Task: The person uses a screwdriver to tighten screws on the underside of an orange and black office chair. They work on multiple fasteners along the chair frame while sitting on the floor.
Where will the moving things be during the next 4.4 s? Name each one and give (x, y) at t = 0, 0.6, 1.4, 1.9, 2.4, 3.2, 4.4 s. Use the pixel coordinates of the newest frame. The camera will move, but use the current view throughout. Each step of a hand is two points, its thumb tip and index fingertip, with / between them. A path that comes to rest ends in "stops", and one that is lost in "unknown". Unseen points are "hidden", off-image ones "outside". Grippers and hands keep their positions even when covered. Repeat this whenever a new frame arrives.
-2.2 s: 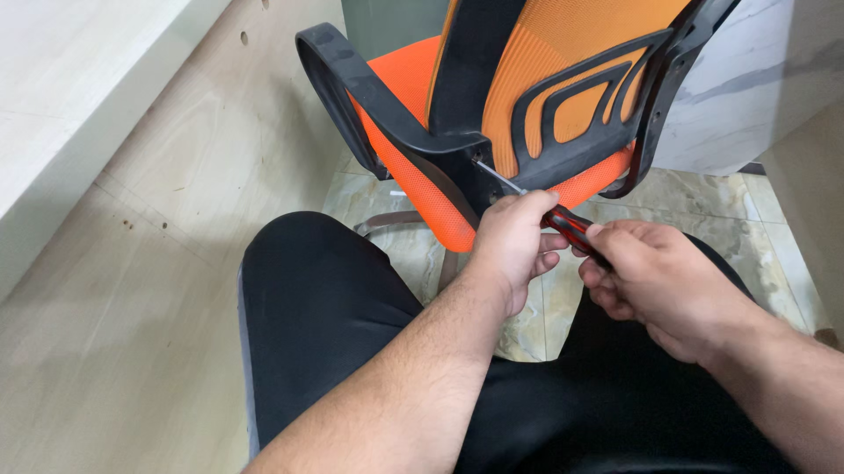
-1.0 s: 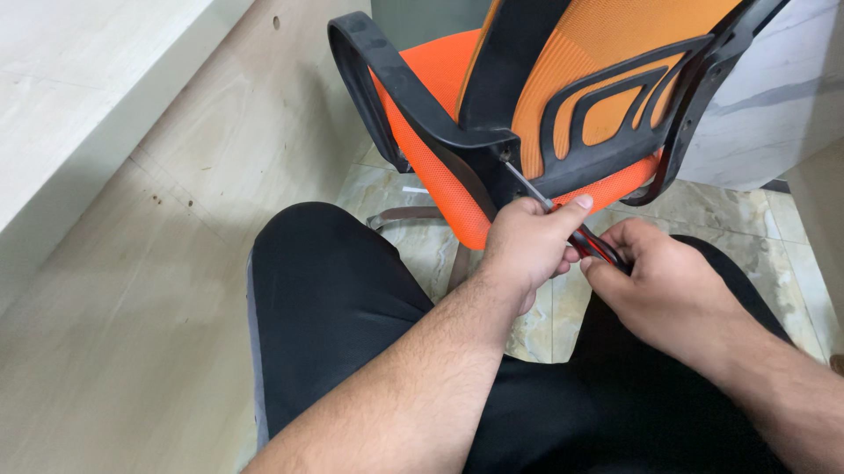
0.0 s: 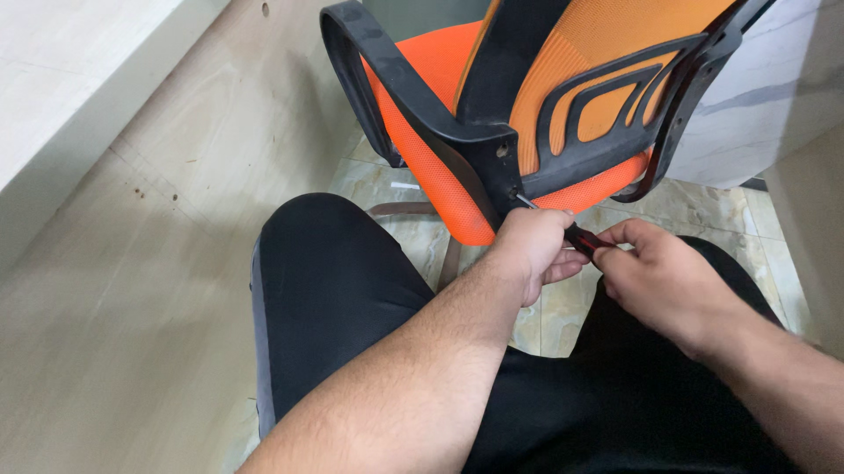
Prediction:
left hand: (567, 213)/(574, 226) (566, 213)/(577, 228) (571, 215)/(575, 239) stops
right hand: (599, 258)/(599, 255) (601, 247)/(588, 262) (607, 266)/(627, 277) (606, 254)/(616, 282) (601, 239)/(592, 277) (605, 288)/(627, 254) (603, 264)/(612, 285)

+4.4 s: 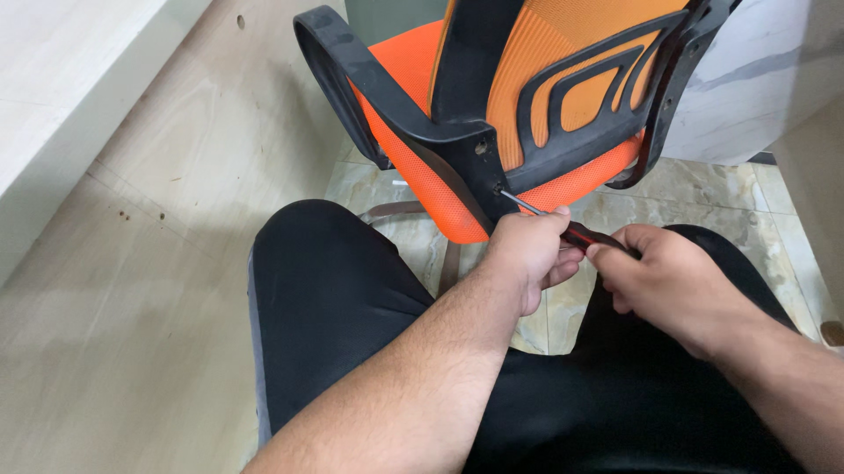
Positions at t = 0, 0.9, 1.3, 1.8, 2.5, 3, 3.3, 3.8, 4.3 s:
right hand: (593, 253)/(605, 273) (605, 273)/(630, 260) (593, 274)/(620, 260) (599, 274)/(628, 238) (600, 235)/(599, 267) (595, 244)/(607, 271) (599, 268)/(623, 247) (596, 257)/(625, 245) (599, 262)/(626, 263)

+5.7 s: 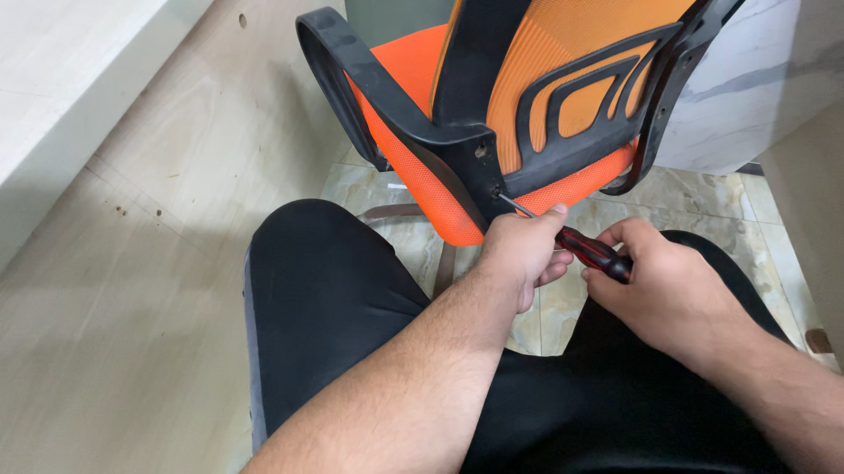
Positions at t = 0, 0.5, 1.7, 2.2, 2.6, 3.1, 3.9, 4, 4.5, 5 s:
left hand: (558, 209)/(561, 233) (562, 213)/(559, 230) (566, 212)/(577, 231) (562, 211)/(576, 233) (560, 212)/(567, 237) (528, 193)/(480, 212) (561, 213)/(571, 237) (564, 210)/(573, 240) (572, 219)/(571, 241) (566, 221)/(566, 236)
right hand: (594, 282)/(613, 253) (599, 279)/(617, 256) (603, 237)/(597, 264) (589, 256)/(590, 263) (594, 252)/(592, 265) (584, 257)/(598, 266) (604, 247)/(600, 282) (611, 283)/(636, 264) (607, 285)/(631, 270) (607, 270)/(628, 290)

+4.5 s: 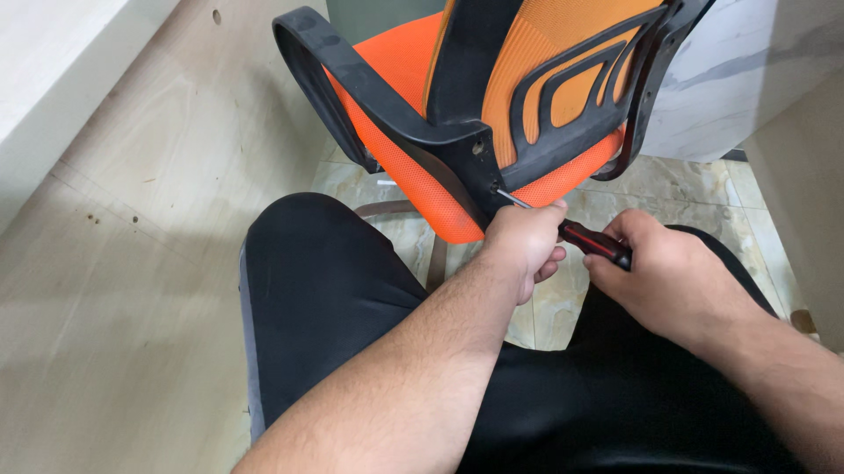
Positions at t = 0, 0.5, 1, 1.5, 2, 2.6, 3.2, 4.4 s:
right hand: (599, 267)/(621, 251) (598, 252)/(619, 271) (580, 238)/(590, 265) (591, 252)/(611, 275) (590, 276)/(613, 245) (594, 253)/(617, 252) (602, 227)/(585, 246) (609, 259)/(626, 245)

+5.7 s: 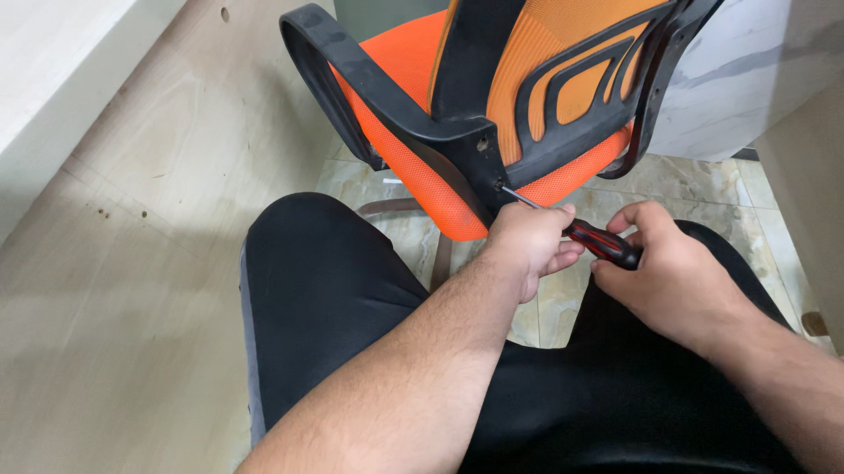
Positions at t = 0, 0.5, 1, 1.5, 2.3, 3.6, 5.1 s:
red and black screwdriver: (576, 229) (577, 228) (572, 225) (571, 230) (557, 223) (575, 225) (574, 228)
left hand: (569, 206)/(567, 221) (569, 204)/(569, 224) (563, 203)/(561, 218) (559, 204)/(557, 218) (545, 203)/(551, 212) (562, 201)/(560, 220) (563, 204)/(567, 224)
right hand: (606, 275)/(627, 239) (605, 262)/(628, 243) (593, 245)/(598, 262) (592, 233)/(586, 258) (568, 233)/(570, 258) (606, 250)/(613, 255) (589, 231)/(594, 258)

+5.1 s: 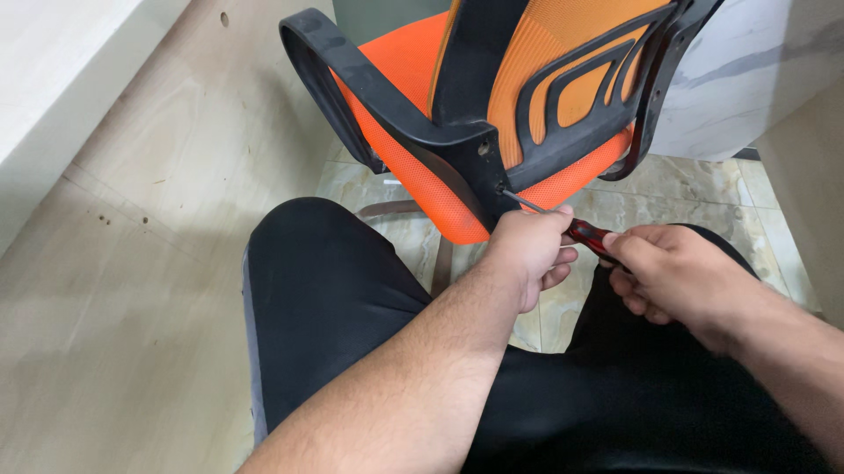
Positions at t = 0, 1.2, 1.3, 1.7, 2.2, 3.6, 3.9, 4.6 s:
right hand: (595, 234)/(600, 261) (609, 261)/(634, 249) (611, 243)/(619, 264) (608, 257)/(637, 266) (599, 241)/(612, 263) (607, 234)/(608, 259) (612, 275)/(639, 258) (610, 229)/(598, 251)

